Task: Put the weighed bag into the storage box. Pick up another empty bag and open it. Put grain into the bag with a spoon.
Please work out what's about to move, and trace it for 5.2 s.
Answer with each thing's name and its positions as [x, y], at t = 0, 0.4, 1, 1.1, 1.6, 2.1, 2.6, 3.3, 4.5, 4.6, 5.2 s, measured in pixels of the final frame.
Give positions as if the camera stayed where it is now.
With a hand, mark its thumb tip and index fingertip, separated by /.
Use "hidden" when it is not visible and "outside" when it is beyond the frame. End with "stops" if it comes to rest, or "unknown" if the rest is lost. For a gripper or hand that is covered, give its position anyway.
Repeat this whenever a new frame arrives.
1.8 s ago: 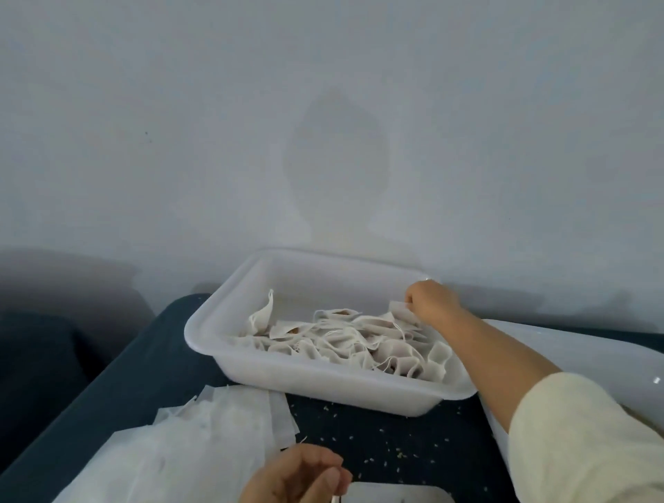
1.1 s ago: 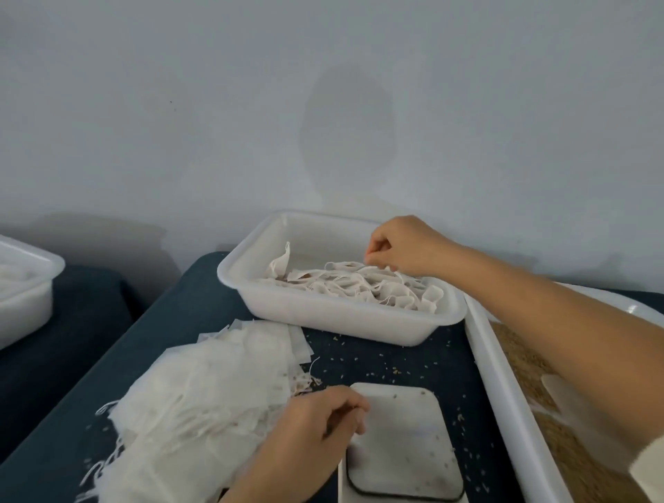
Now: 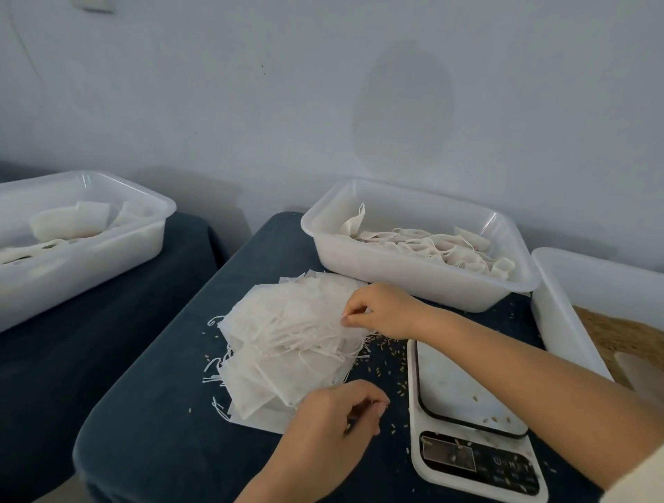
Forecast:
white drawstring filter bag: [330, 309] [360, 318] [411, 388] [417, 402] [453, 430] [507, 461] [492, 410] [516, 394] [523, 390] [519, 388] [521, 384]
clear plastic scoop: [642, 376] [642, 376] [642, 376] [642, 376] [642, 376] [642, 376] [642, 376] [642, 376] [654, 365] [640, 359] outside
left hand: [382, 403]/[398, 408] [352, 331]/[362, 334] [425, 345]/[396, 371] [443, 359]/[404, 379] [487, 406]/[453, 398] [517, 425]/[514, 399] [489, 391]/[480, 384] [509, 377]/[512, 376] [513, 373]/[517, 375] [509, 371]/[514, 372] [513, 367]/[520, 369]
right hand: [338, 321]/[341, 322] [371, 307]/[387, 305] [432, 361]/[417, 327] [436, 386]/[405, 353] [469, 411]/[449, 401] [501, 419]/[487, 421] [528, 402]/[532, 399] [636, 327]/[614, 319] [661, 373]/outside [642, 367]/[651, 369] outside

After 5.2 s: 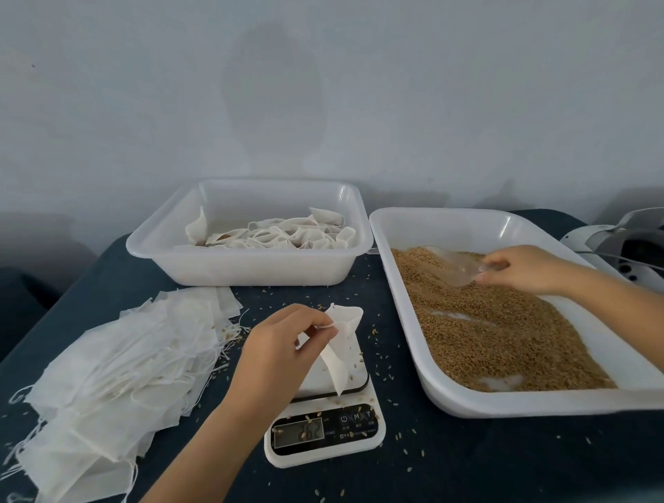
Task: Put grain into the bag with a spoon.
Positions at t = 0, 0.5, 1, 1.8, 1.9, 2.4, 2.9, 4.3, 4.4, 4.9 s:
white drawstring filter bag: [339, 345] [337, 331] [325, 334] [320, 361] [319, 361] [317, 368] [329, 366] [337, 320] [337, 321] [325, 326]
clear plastic scoop: [462, 269] [457, 259] [407, 310] [405, 322] [403, 322] [390, 329] [365, 358] [346, 229] [346, 223] [482, 271]
left hand: [332, 332]/[335, 332] [328, 315]/[335, 314] [321, 316]/[327, 318] [337, 324]/[348, 325] [336, 324]/[348, 323] [336, 325]/[348, 324] [336, 322]/[345, 319] [339, 286]/[330, 300] [337, 286]/[329, 299] [339, 297]/[316, 303]
right hand: [472, 279]/[475, 269] [490, 269]/[477, 267] [445, 310]/[424, 305] [440, 300]/[437, 292] [437, 298]/[426, 289] [431, 287]/[416, 276] [427, 283]/[419, 272] unknown

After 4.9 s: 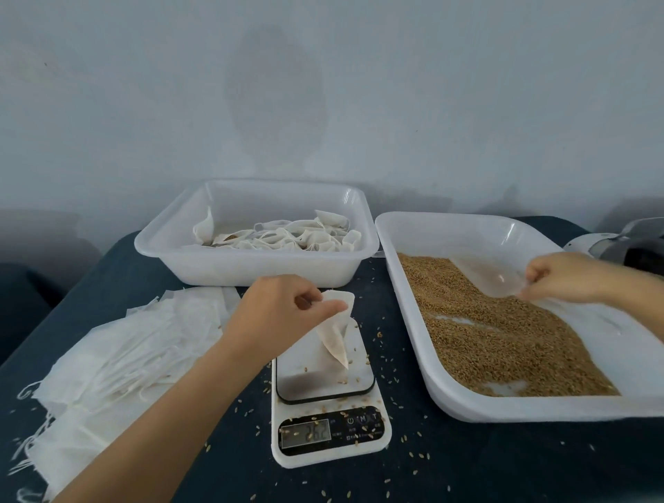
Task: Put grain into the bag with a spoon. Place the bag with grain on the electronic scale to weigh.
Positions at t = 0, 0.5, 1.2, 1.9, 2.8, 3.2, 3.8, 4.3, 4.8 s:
white drawstring filter bag: [334, 328] [331, 332] [341, 307] [337, 314] [329, 301] [319, 323] [326, 361] [326, 361] [336, 356]
clear plastic scoop: [498, 278] [491, 310] stops
left hand: [349, 300]/[325, 305] [330, 298]/[325, 307] [305, 343]/[286, 300] [442, 459]/[371, 387] [401, 370]/[347, 326] [417, 429]/[408, 449] [292, 410]/[291, 423] [277, 397]/[283, 391] [322, 400]/[329, 366]
right hand: [514, 298]/[527, 294] [485, 288]/[500, 277] [339, 298]/[365, 292] [333, 300]/[361, 294] [329, 288]/[357, 279] [323, 315]/[321, 318] [360, 344]/[376, 371] [368, 419]/[354, 392] [367, 366]/[356, 337]

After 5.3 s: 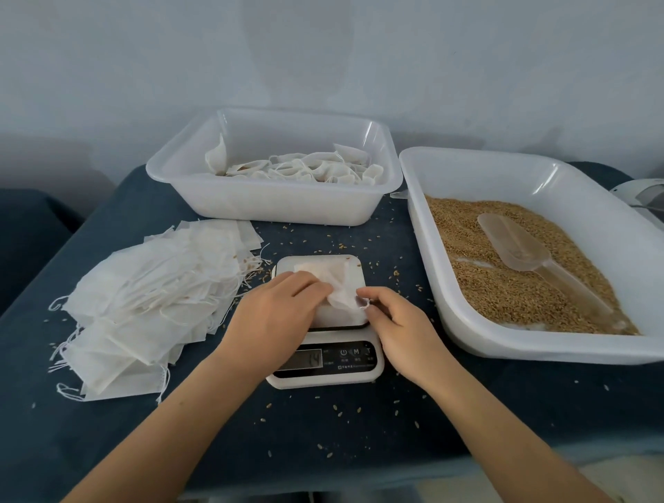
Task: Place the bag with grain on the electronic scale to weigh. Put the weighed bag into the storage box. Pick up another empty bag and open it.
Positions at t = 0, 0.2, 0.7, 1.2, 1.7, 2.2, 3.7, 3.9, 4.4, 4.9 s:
white drawstring filter bag: [337, 285] [334, 285] [329, 267] [337, 246] [342, 213] [326, 113] hidden hidden hidden hidden
white drawstring filter bag: hidden hidden hidden hidden hidden hidden hidden hidden [186, 284] [179, 272]
left hand: [305, 303]/[323, 294] [307, 287]/[318, 283] [316, 241]/[322, 242] [329, 202]/[338, 194] [308, 176]/[313, 157] [262, 216]/[269, 210] [202, 275]/[182, 247] [188, 278]/[182, 258] [165, 281]/[172, 286] [177, 273]/[174, 270]
right hand: [366, 303]/[352, 287] [363, 303]/[349, 285] [333, 298]/[340, 251] [330, 229]/[334, 225] [327, 169]/[329, 171] [321, 75]/[320, 71] [225, 245]/[210, 237] [216, 289]/[197, 264] [195, 294]/[176, 279] [189, 243]/[184, 245]

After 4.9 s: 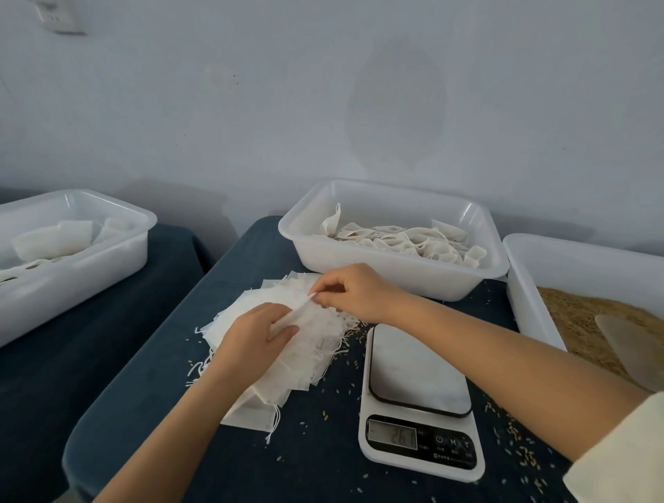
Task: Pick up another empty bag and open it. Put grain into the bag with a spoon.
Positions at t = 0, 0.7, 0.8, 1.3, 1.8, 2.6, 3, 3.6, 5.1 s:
white drawstring filter bag: [299, 322] [393, 317] [405, 325] [454, 381] [452, 377] [495, 370] [479, 362] [509, 353] [513, 355]
clear plastic scoop: [634, 351] [634, 351] [634, 351] [634, 351] [634, 351] [657, 362] outside outside [625, 364]
left hand: [296, 322]/[294, 319] [405, 298]/[386, 310] [421, 306]/[398, 320] [463, 351]/[458, 343] [460, 364]/[447, 360] [486, 361]/[493, 364] [471, 350]/[477, 351] [495, 346]/[505, 346] [504, 346]/[516, 347]
right hand: [312, 298]/[308, 299] [411, 300]/[401, 276] [423, 315]/[420, 304] [457, 343]/[450, 342] [476, 365]/[470, 363] outside outside outside [655, 396]/[634, 374]

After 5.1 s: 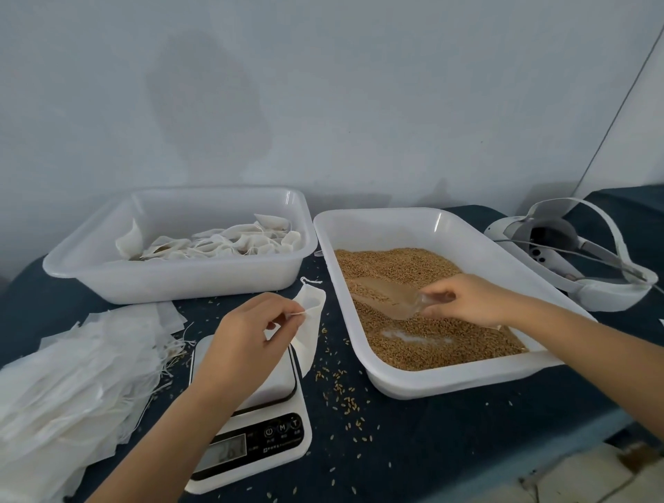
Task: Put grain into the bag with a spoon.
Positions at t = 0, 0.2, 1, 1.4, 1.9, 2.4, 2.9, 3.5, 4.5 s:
white drawstring filter bag: [307, 326] [307, 325] [294, 311] [278, 334] [279, 363] [282, 366] [287, 358] [278, 342] [265, 318]
clear plastic scoop: [397, 299] [400, 293] [370, 261] [354, 280] [342, 282] [339, 281] [330, 275] [333, 236] [405, 298]
left hand: [300, 320]/[306, 319] [299, 320]/[306, 318] [295, 305]/[289, 305] [289, 318]/[282, 317] [306, 333]/[293, 333] [307, 336]/[290, 337] [303, 333]/[286, 332] [285, 323]/[267, 327] [250, 295]/[257, 295]
right hand: [420, 314]/[409, 303] [426, 307]/[415, 296] [418, 271]/[393, 254] [395, 280]/[371, 268] [370, 267]/[346, 251] [368, 261]/[341, 248] [353, 249]/[327, 232] [371, 226]/[348, 210] [423, 301]/[422, 294]

